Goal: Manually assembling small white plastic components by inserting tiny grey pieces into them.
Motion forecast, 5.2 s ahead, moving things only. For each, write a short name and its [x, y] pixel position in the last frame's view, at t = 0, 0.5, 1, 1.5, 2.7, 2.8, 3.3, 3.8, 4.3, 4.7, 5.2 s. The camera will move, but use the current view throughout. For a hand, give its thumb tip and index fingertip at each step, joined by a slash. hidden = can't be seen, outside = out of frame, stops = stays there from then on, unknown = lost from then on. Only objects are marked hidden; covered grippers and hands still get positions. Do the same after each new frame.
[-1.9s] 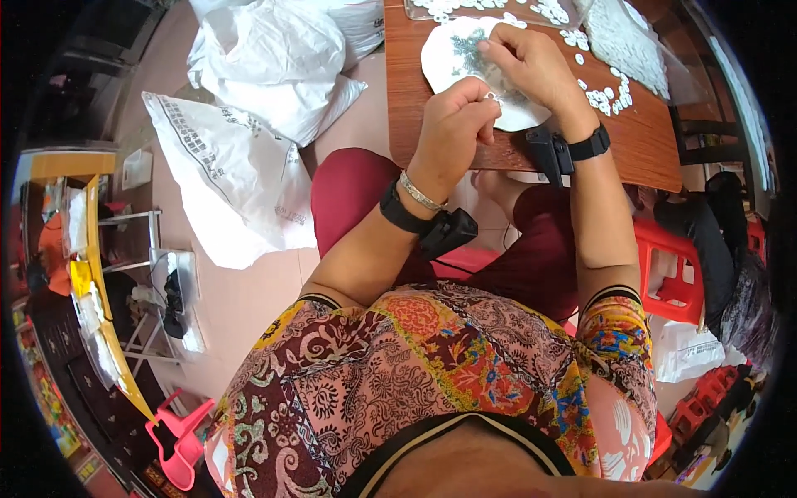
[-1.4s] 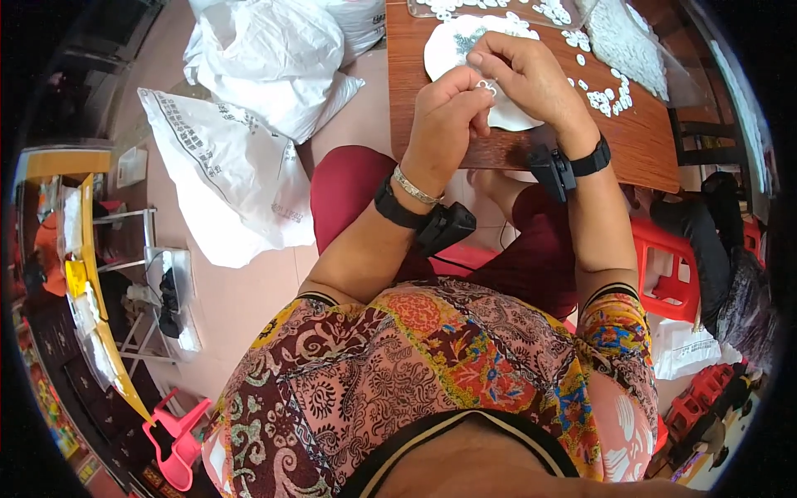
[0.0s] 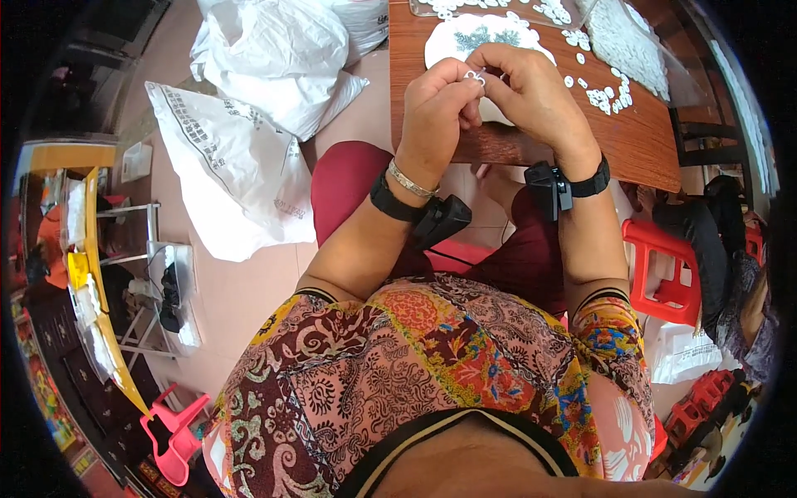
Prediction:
white plastic piece with round sockets: [474, 77] [488, 83] [490, 85] [470, 76] [461, 72] [463, 73] [461, 79] [452, 72] [471, 80] [477, 81] [478, 78]
white oval plastic piece: [568, 81] [568, 81] [568, 81] [568, 81] [568, 81] [568, 81] [568, 81] [568, 81] [548, 69] [525, 56] [486, 68]
left hand: [472, 80]/[480, 95] [485, 86]/[493, 102] [487, 87]/[496, 102] [471, 79]/[473, 93] [458, 73]/[464, 89] [465, 77]/[468, 91] [463, 80]/[467, 94] [453, 74]/[459, 86] [468, 83]/[474, 95] [476, 85]/[479, 99] [475, 78]/[488, 90]
right hand: [480, 76]/[472, 70] [489, 84]/[484, 78] [492, 87]/[487, 80] [497, 71]/[494, 66] [501, 65]/[498, 59] [503, 61]/[499, 50] [478, 73]/[481, 73] [578, 55]/[577, 61] [562, 75]/[568, 72] [529, 55]/[522, 46] [495, 74]/[480, 57]

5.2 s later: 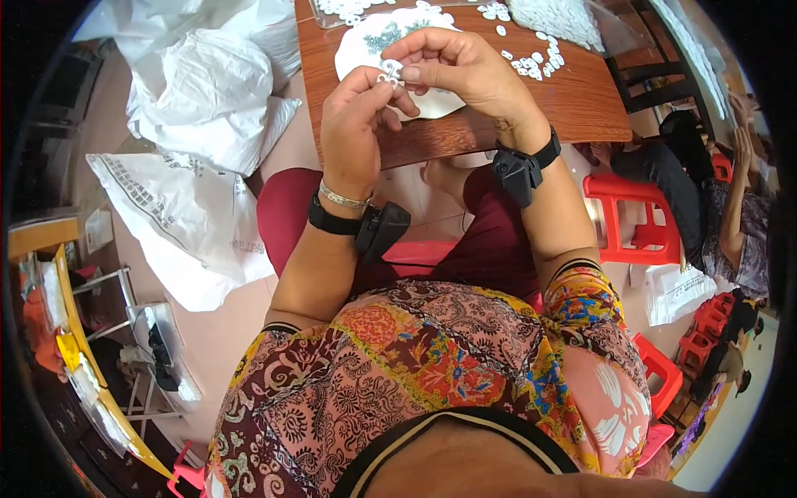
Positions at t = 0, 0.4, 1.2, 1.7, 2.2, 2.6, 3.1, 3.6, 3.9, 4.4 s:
white oval plastic piece: [392, 67] [404, 55] [393, 81] [400, 60] [397, 63] stops
left hand: [383, 81]/[400, 90] [383, 83]/[397, 96] [367, 80]/[383, 91] [384, 85]/[391, 99] [386, 83]/[395, 99] [386, 84]/[394, 100] stops
right hand: [403, 71]/[385, 58] [420, 58]/[401, 47] [404, 87]/[387, 75] [410, 55]/[399, 52] stops

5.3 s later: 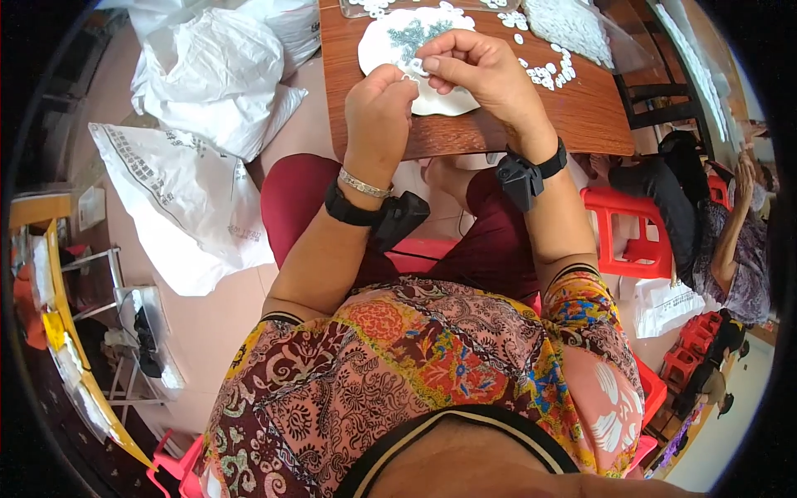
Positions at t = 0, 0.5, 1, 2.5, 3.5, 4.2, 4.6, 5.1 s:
left hand: [409, 82]/[412, 100] [401, 76]/[412, 89] [397, 71]/[413, 83] [394, 71]/[413, 82] [396, 65]/[420, 80] [393, 64]/[418, 79] [393, 64]/[412, 86] [391, 66]/[412, 91]
right hand: [429, 61]/[418, 57] [417, 78]/[407, 60] [418, 86]/[409, 60] stops

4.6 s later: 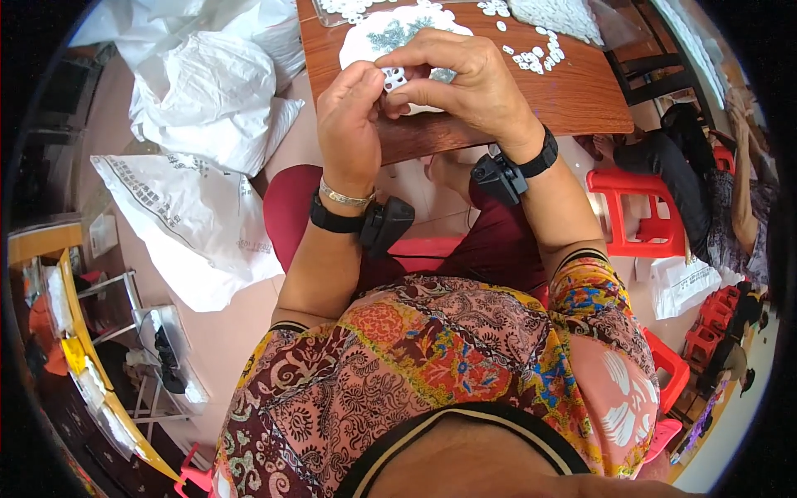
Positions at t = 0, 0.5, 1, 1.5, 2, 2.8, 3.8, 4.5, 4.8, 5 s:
white oval plastic piece: [392, 73] [394, 77] [395, 73] [396, 71] [396, 72] [395, 74] [398, 75] [391, 90] [390, 81] [383, 76]
left hand: [369, 69]/[392, 88] [368, 71]/[392, 93] [372, 71]/[398, 90] [380, 69]/[397, 90] [370, 70]/[386, 82] [374, 70]/[390, 93] [374, 70]/[398, 91] [369, 96]/[385, 100] [368, 85]/[389, 89] [363, 74]/[384, 91]
right hand: [397, 91]/[385, 67] [397, 93]/[387, 72] [400, 90]/[388, 69] [402, 90]/[390, 59] [394, 77]/[398, 78] [398, 92]/[387, 64] [398, 92]/[396, 68] [391, 108]/[387, 84] [395, 97]/[381, 72] [398, 97]/[381, 67]

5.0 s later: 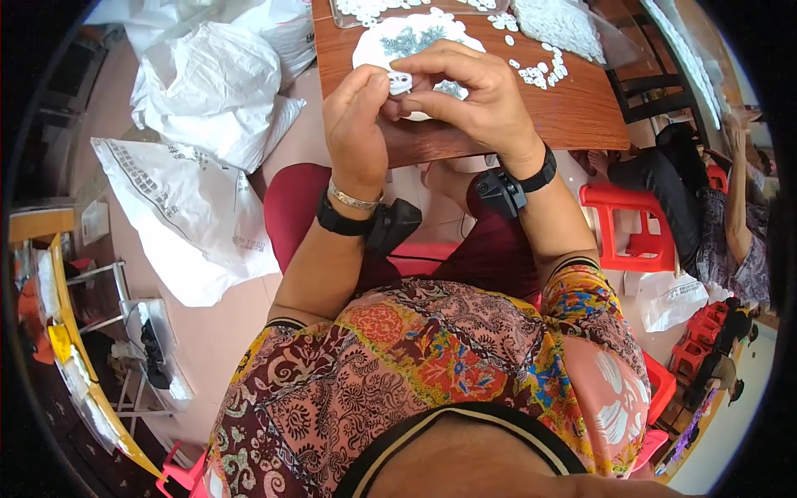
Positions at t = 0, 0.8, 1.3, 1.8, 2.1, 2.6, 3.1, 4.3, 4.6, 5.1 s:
left hand: [379, 76]/[398, 94] [387, 76]/[412, 84] [379, 79]/[401, 87] [361, 66]/[386, 83] [352, 63]/[374, 75] [351, 41]/[375, 61] [175, 210]/[213, 224] [343, 16]/[364, 28] [327, 35]/[352, 46] [348, 49]/[368, 60]
right hand: [411, 101]/[398, 71] [419, 90]/[410, 66] [411, 92]/[402, 67] outside outside unknown

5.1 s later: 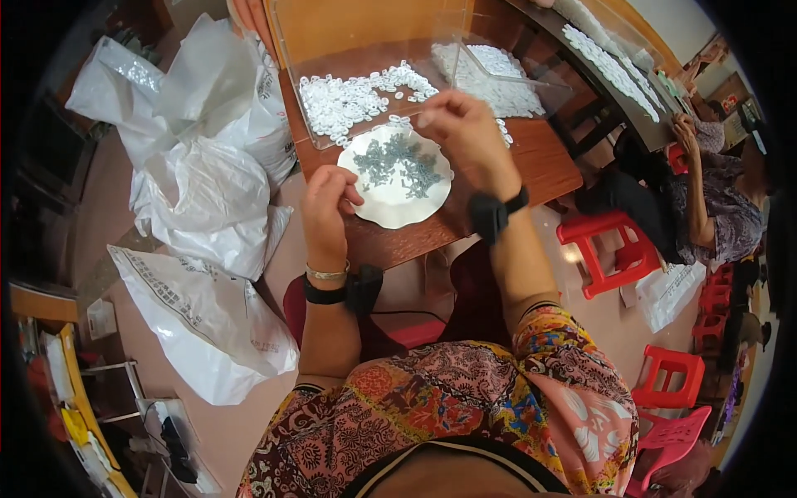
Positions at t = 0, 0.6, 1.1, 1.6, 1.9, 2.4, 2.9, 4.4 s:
left hand: [336, 176]/[353, 182] [375, 182]/[388, 191] [364, 180]/[378, 186] stops
right hand: [423, 118]/[422, 113] [396, 187]/[394, 179] [384, 189]/[388, 178] [384, 190]/[381, 178] [384, 191]/[384, 180] [383, 189]/[382, 179] [388, 181]/[383, 170] [472, 135]/[472, 128]

